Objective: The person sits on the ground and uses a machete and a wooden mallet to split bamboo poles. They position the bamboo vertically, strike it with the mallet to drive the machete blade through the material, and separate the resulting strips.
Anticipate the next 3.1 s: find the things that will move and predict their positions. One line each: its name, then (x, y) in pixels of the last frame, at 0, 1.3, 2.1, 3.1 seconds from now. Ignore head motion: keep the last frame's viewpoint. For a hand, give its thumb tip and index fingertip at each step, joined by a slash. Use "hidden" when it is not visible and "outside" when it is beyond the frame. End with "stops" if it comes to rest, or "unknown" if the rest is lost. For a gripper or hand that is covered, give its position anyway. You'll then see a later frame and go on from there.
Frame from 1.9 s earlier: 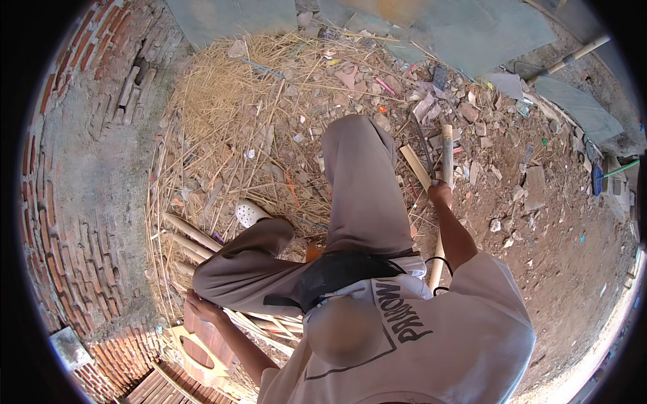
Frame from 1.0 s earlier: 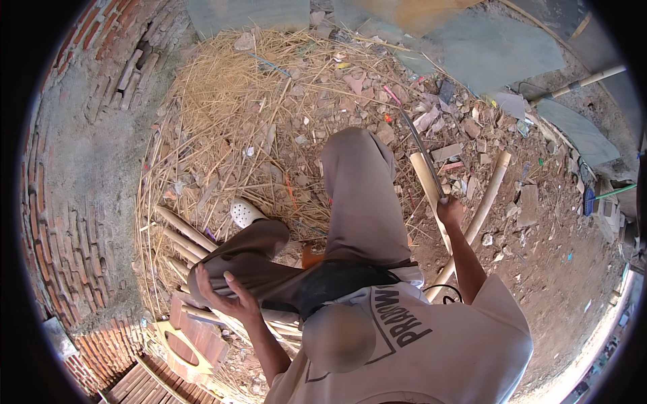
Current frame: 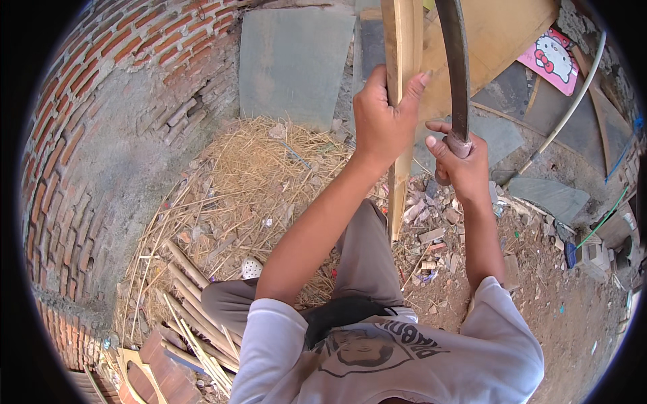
machete with purple handle: (459, 86) (311, 169) (279, 173) (283, 154)
split half bamboo piece: (402, 111) (235, 161) (226, 171) (223, 171)
left hand: (425, 78)/(409, 77) (231, 128)/(240, 133) (218, 137)/(224, 143) (215, 144)/(222, 150)
right hand: (427, 140)/(429, 134) (331, 238)/(328, 222) (296, 242)/(293, 222) (291, 243)/(285, 216)

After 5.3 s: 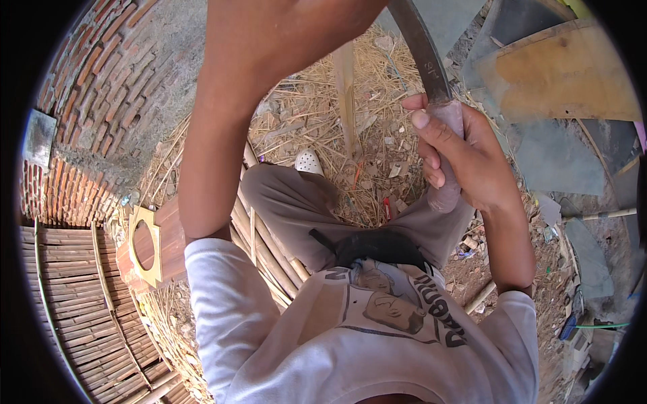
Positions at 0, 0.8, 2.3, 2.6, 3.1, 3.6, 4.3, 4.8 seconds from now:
machete with purple handle: (430, 66) (474, 58) (465, 82) (465, 78) (457, 86) (448, 75) (393, 65) (382, 56)
split half bamboo piece: hidden (382, 76) (388, 58) (389, 56) (388, 61) (386, 58) (394, 48) (394, 48)
right hand: (418, 118)/(411, 119) (466, 89)/(432, 80) (475, 155)/(455, 132) (476, 151)/(454, 130) (454, 150)/(451, 134) (450, 156)/(428, 137) (383, 155)/(389, 108) (395, 130)/(387, 95)

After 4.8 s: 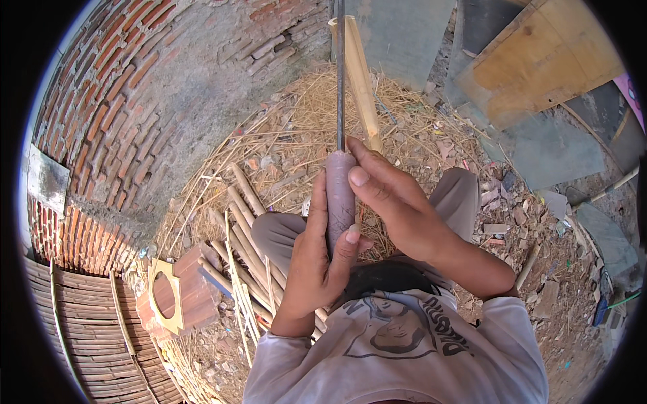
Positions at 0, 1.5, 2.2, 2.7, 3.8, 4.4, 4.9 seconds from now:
machete with purple handle: (341, 111) (269, 85) (301, 71) (278, 76) (301, 94) (293, 102) (303, 106)
round bamboo pole mallet: (527, 268) (498, 292) (490, 95) hidden (626, 198) (626, 197) (579, 99)
left hand: (358, 228)/(320, 172) (235, 179)/(230, 156) (256, 166)/(254, 130) (234, 160)/(241, 129) (254, 158)/(260, 138) (249, 154)/(250, 162) (259, 154)/(249, 164)
right hand: (354, 173)/(356, 141) (475, 298)/(476, 305) (538, 200)/(538, 176) unknown

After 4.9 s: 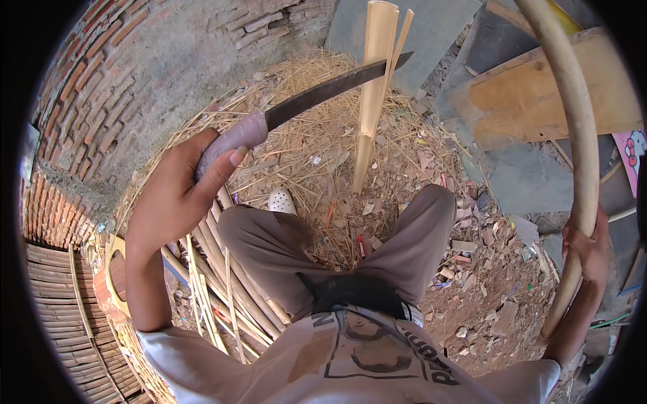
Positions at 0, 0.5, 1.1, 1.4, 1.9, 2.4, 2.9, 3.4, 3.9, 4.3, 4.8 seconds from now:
machete with purple handle: (303, 101) (299, 118) (297, 134) (304, 130) (312, 129) (319, 134) (320, 144) (315, 146) (317, 150) (320, 150) (333, 151)
round bamboo pole mallet: (583, 151) (495, 166) (478, 187) (600, 201) (527, 162) (492, 163) (462, 195) (476, 184) (570, 185) (587, 159) (503, 161)
left hand: (238, 154)/(224, 163) (240, 165)/(224, 175) (247, 178)/(228, 180) (266, 178)/(248, 178) (277, 171)/(262, 173) (286, 175)/(268, 177) (286, 179)/(268, 181) (283, 187)/(267, 186) (285, 188)/(269, 187) (286, 187)/(271, 188) (302, 186)/(289, 186)
right hand: (569, 230)/(579, 200) (513, 260)/(514, 228) (494, 266)/(494, 241) (578, 216)/(579, 191) (523, 233)/(526, 218) (511, 252)/(512, 227) (476, 266)/(479, 247) (474, 262)/(478, 248) (534, 213)/(542, 199) (552, 230)/(560, 212) (505, 256)/(509, 239)

